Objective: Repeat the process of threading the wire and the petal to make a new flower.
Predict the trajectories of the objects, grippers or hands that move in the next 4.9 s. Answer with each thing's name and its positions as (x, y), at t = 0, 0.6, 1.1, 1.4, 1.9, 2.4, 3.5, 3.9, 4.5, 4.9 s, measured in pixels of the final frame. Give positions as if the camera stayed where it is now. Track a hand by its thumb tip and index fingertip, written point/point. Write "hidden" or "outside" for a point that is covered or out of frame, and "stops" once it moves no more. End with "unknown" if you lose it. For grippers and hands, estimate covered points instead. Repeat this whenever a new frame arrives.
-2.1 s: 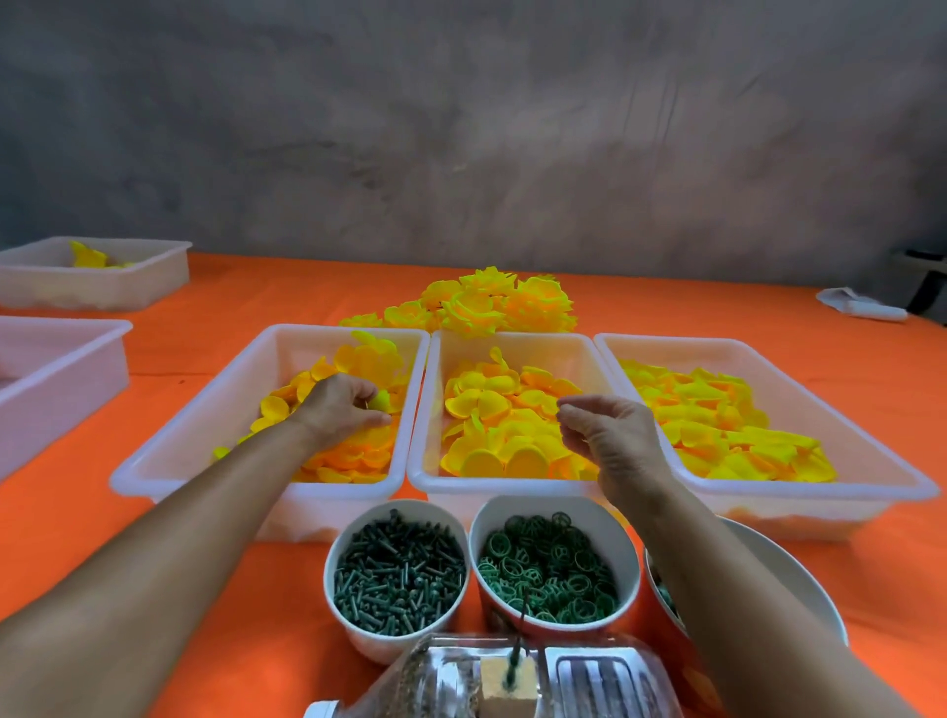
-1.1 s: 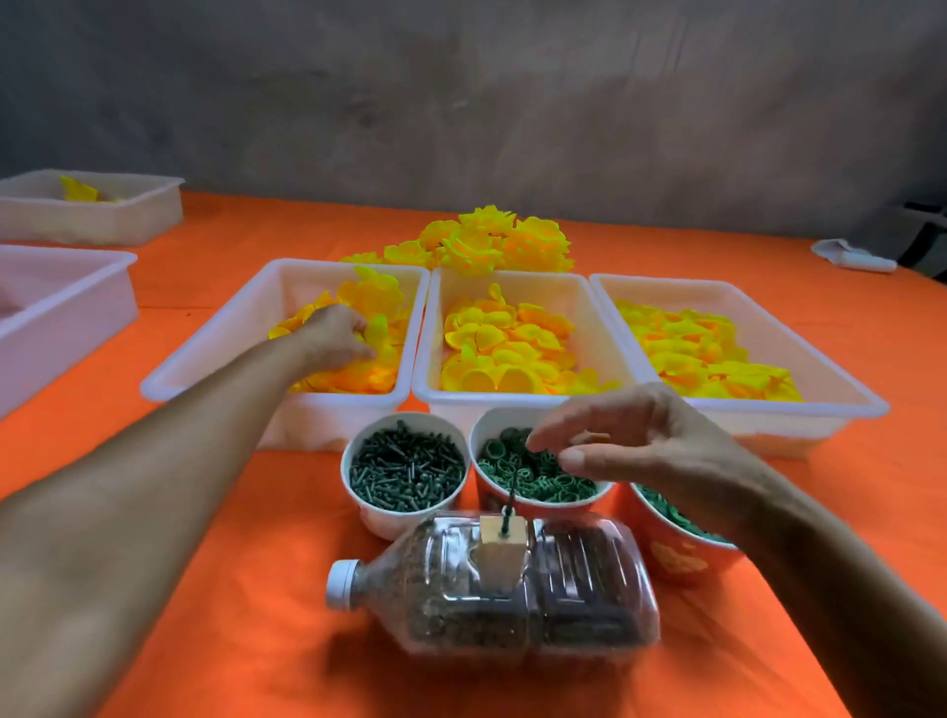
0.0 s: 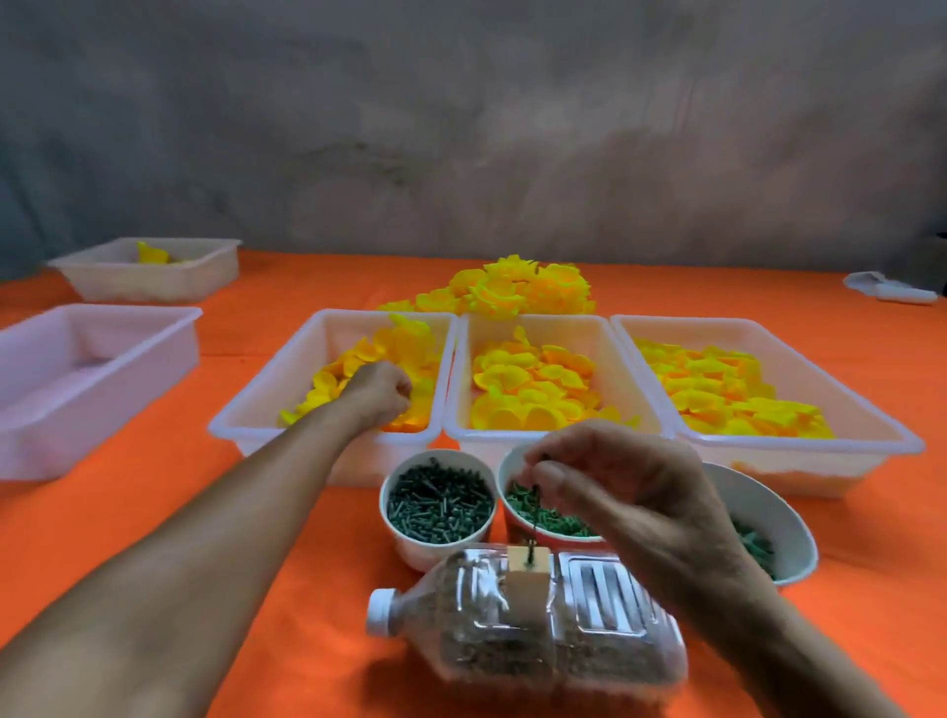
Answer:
small yellow fabric petal: hidden (408, 380) (397, 366) (391, 372) (401, 362) (430, 361) (421, 349) (412, 361) (402, 383) hidden
left hand: (398, 404)/(404, 408) (408, 375)/(403, 379) (397, 367)/(390, 368) (389, 359)/(385, 363) (402, 366)/(400, 357) (428, 357)/(424, 352) (416, 347)/(408, 355) (412, 355)/(401, 359) (410, 390)/(398, 385) (426, 363)/(422, 350)
right hand: (534, 476)/(526, 476) (459, 395)/(454, 382) (417, 399)/(411, 390) (432, 390)/(420, 374) (443, 458)/(421, 453) (432, 357)/(431, 360) (429, 362)/(436, 359) (478, 339)/(476, 338) (536, 419)/(533, 408) (547, 425)/(529, 416)

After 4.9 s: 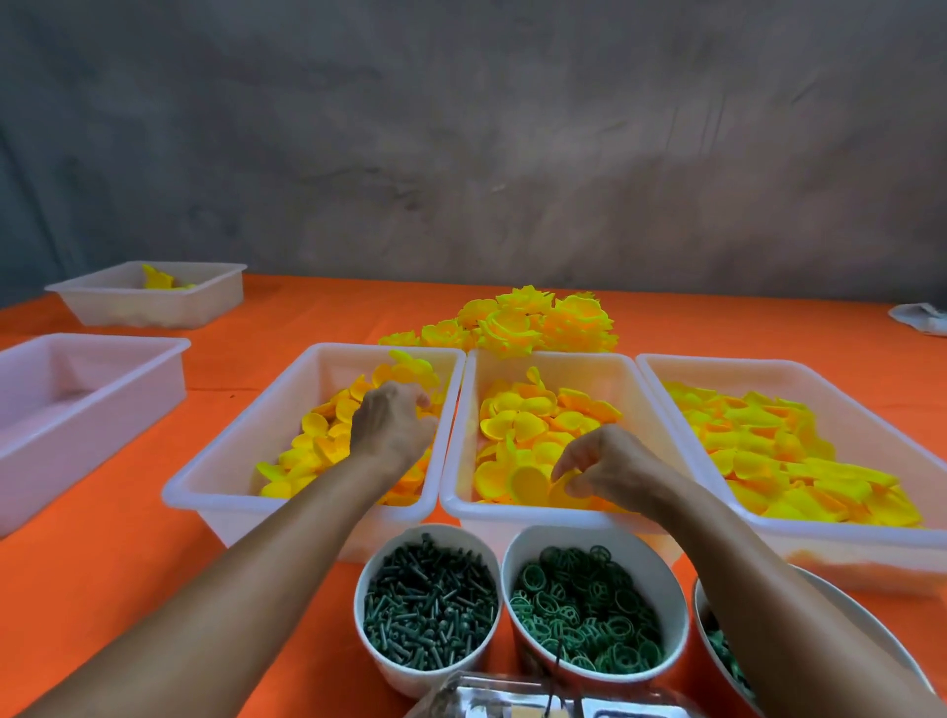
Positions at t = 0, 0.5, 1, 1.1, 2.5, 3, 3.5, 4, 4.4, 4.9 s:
yellow-green four-lobed petal: hidden hidden (522, 448) (527, 445) (558, 408) (552, 405) (531, 404) (523, 393) (514, 385) (520, 403)
golden yellow four-lobed petal: hidden hidden hidden hidden hidden hidden hidden (553, 454) (580, 420) (585, 417)
left hand: (428, 411)/(424, 394) (541, 458)/(539, 431) (527, 428)/(531, 423) (528, 418)/(529, 415) (552, 403)/(555, 413) (537, 403)/(518, 409) (515, 392)/(522, 395) (507, 394)/(517, 350) (517, 395)/(516, 373) (515, 400)/(516, 392)
right hand: (568, 490)/(547, 480) (607, 471)/(566, 482) (567, 466)/(576, 438) (562, 459)/(563, 438) (571, 413)/(573, 428) (579, 410)/(580, 420) (580, 409)/(582, 405) (581, 443)/(572, 444) (604, 414)/(605, 426) (612, 417)/(611, 399)

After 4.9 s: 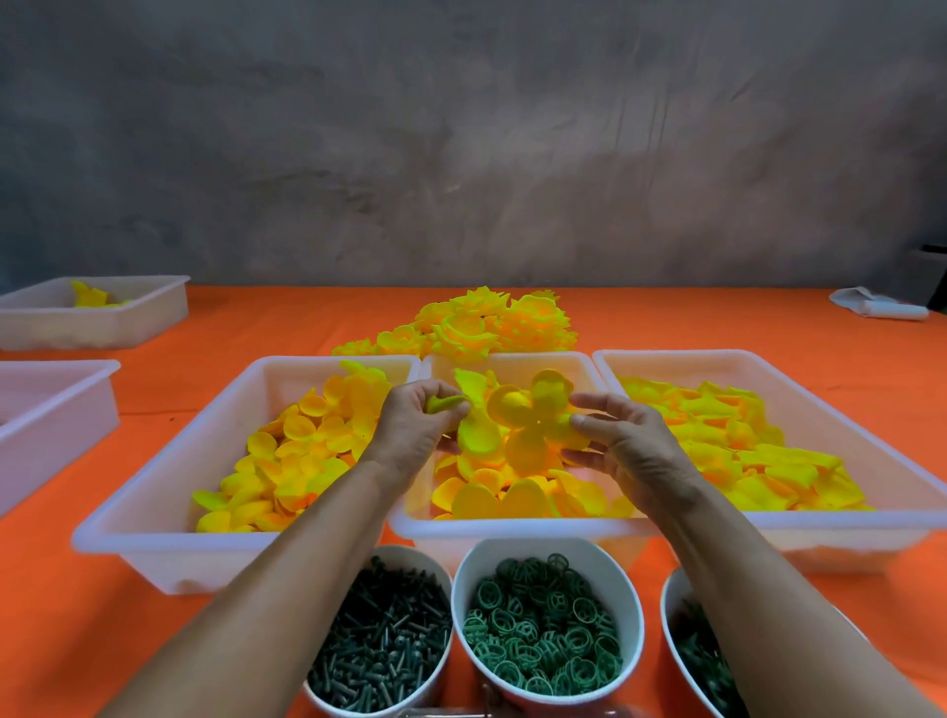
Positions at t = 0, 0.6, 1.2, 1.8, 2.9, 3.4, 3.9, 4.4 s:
yellow-green four-lobed petal: (472, 410) (482, 406) (479, 399) (495, 393) (542, 443) (532, 445) (521, 430) (520, 432)
golden yellow four-lobed petal: (539, 420) (560, 410) (556, 406) (560, 425) (557, 444) (544, 451) (534, 447) (547, 445)
left hand: (467, 407)/(467, 399) (496, 431)/(471, 427) (473, 400)/(466, 412) (481, 414)/(479, 426) (554, 464)/(524, 436) (523, 430)/(512, 434) (508, 426)/(496, 418) (539, 454)/(522, 435)
right hand: (566, 419)/(564, 400) (578, 400)/(579, 388) (578, 402)/(575, 406) (567, 402)/(569, 418) (535, 411)/(563, 434) (532, 416)/(558, 433) (525, 434)/(541, 431) (525, 426)/(543, 434)

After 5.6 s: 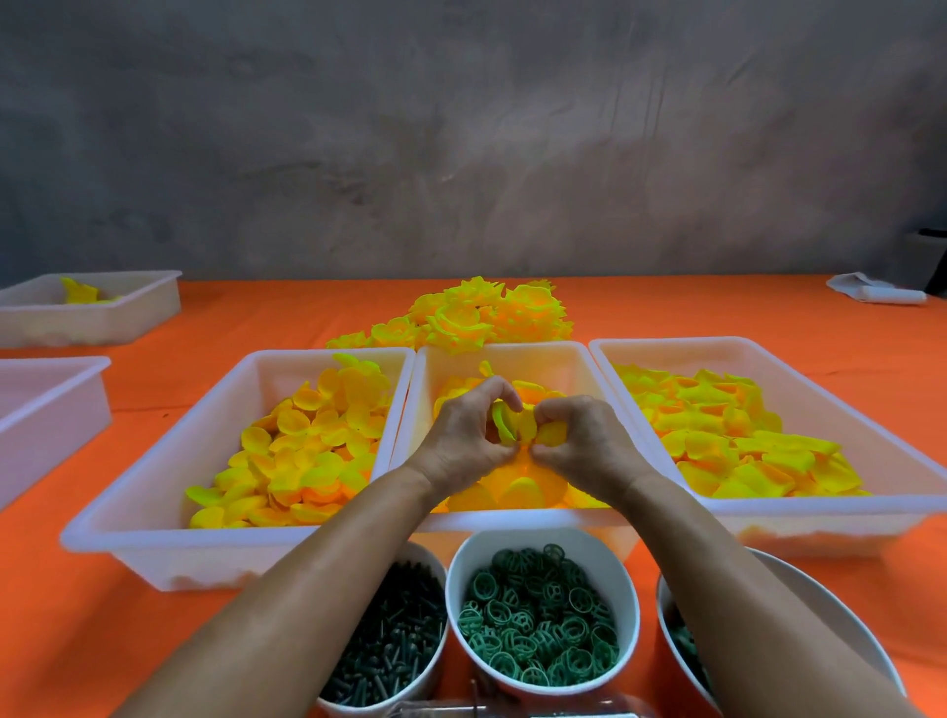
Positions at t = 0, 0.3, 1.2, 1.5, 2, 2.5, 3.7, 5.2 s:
yellow-green four-lobed petal: (505, 423) (500, 421) (479, 399) (486, 404) (496, 419) (502, 423) (520, 418) (518, 426)
left hand: (519, 446)/(521, 412) (515, 440)/(517, 406) (477, 397)/(458, 359) (487, 396)/(471, 364) (497, 410)/(490, 371) (498, 416)/(494, 383) (498, 398)/(476, 409) (502, 441)/(497, 415)
right hand: (535, 448)/(529, 440) (544, 438)/(527, 406) (537, 443)/(533, 398) (542, 392)/(529, 384) (523, 415)/(533, 417) (518, 405)/(525, 425) (543, 406)/(543, 410) (603, 371)/(595, 361)

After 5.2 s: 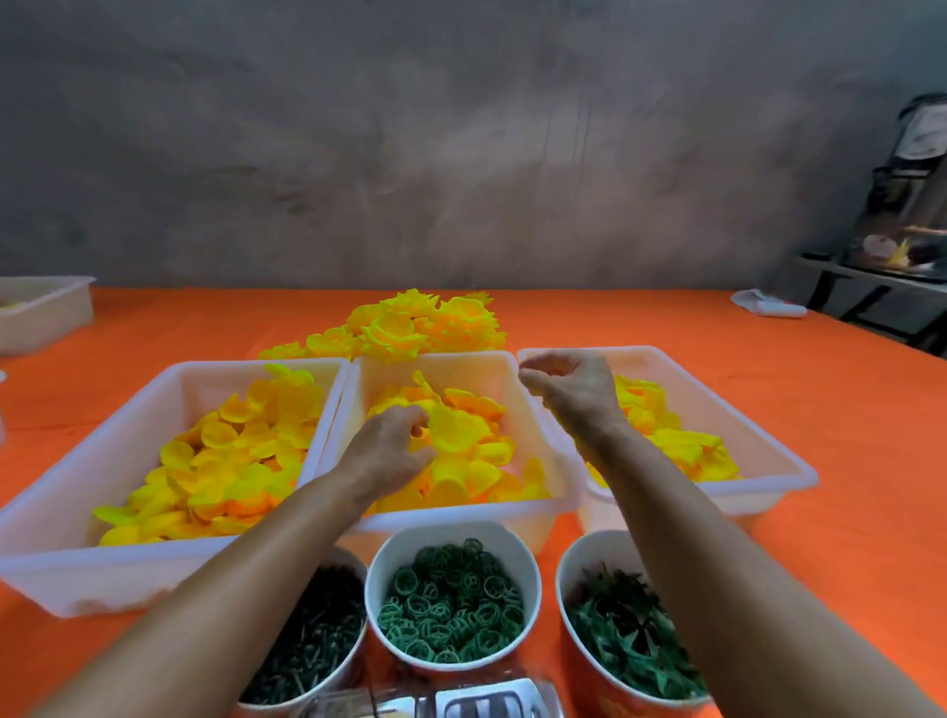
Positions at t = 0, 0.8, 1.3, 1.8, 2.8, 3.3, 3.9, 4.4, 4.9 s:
large yellow pointed petal: hidden hidden (605, 428) (631, 386) (573, 392) (572, 404) (568, 402) (550, 382) (566, 385)
large yellow fabric petal: hidden hidden hidden hidden hidden hidden (589, 406) (650, 389) (617, 428)
left hand: (432, 446)/(428, 421) (460, 454)/(451, 447) (499, 402)/(488, 390) (545, 384)/(535, 387) (558, 413)/(559, 391) (559, 373)/(569, 392) (559, 408)/(562, 405) (537, 384)/(541, 377) (545, 387)/(546, 375)
right hand: (522, 378)/(515, 369) (611, 471)/(608, 426) (634, 420)/(627, 427) (648, 401)/(645, 409) (571, 407)/(585, 392) (568, 405)/(572, 371) (596, 406)/(588, 407) (657, 394)/(653, 402) (627, 405)/(633, 381)

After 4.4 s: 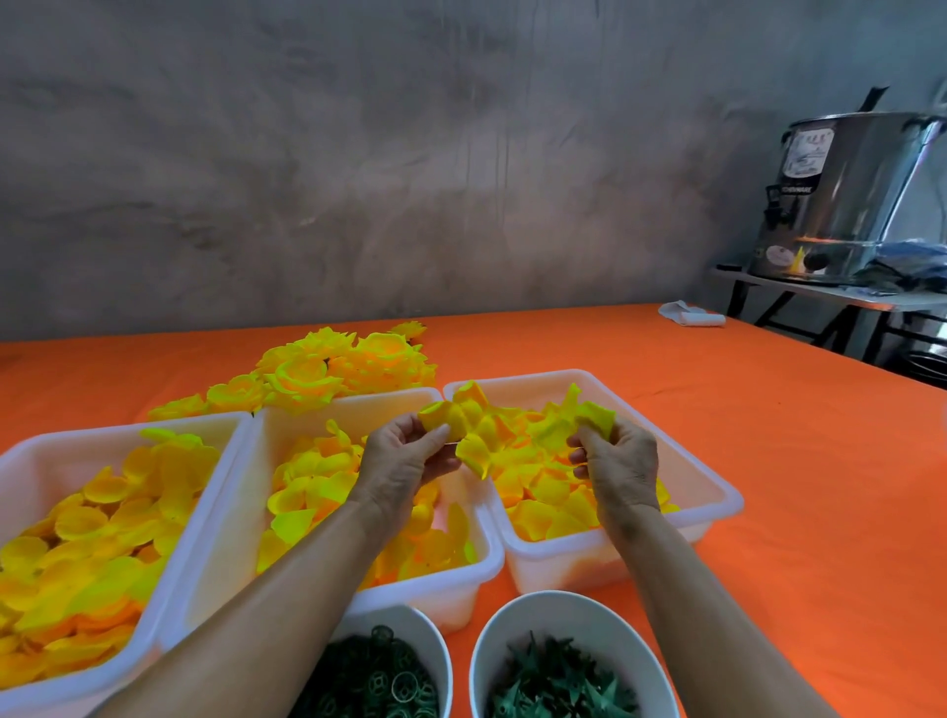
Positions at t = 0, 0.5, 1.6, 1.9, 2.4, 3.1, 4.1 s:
large yellow pointed petal: (465, 425) (481, 428) (507, 444) (507, 438) (529, 452) (510, 447) (498, 454)
large yellow fabric petal: (571, 422) (542, 466) hidden hidden hidden hidden hidden
left hand: (451, 428)/(454, 421) (459, 431)/(459, 418) (468, 442)/(475, 436) (467, 442)/(469, 448) (530, 489)/(502, 473) (491, 450)/(486, 463) (494, 457)/(493, 456)
right hand: (579, 425)/(574, 435) (550, 441)/(556, 413) (517, 454)/(534, 439) (512, 449)/(537, 442) (516, 435)/(545, 445) (507, 454)/(510, 445) (490, 483)/(494, 462)

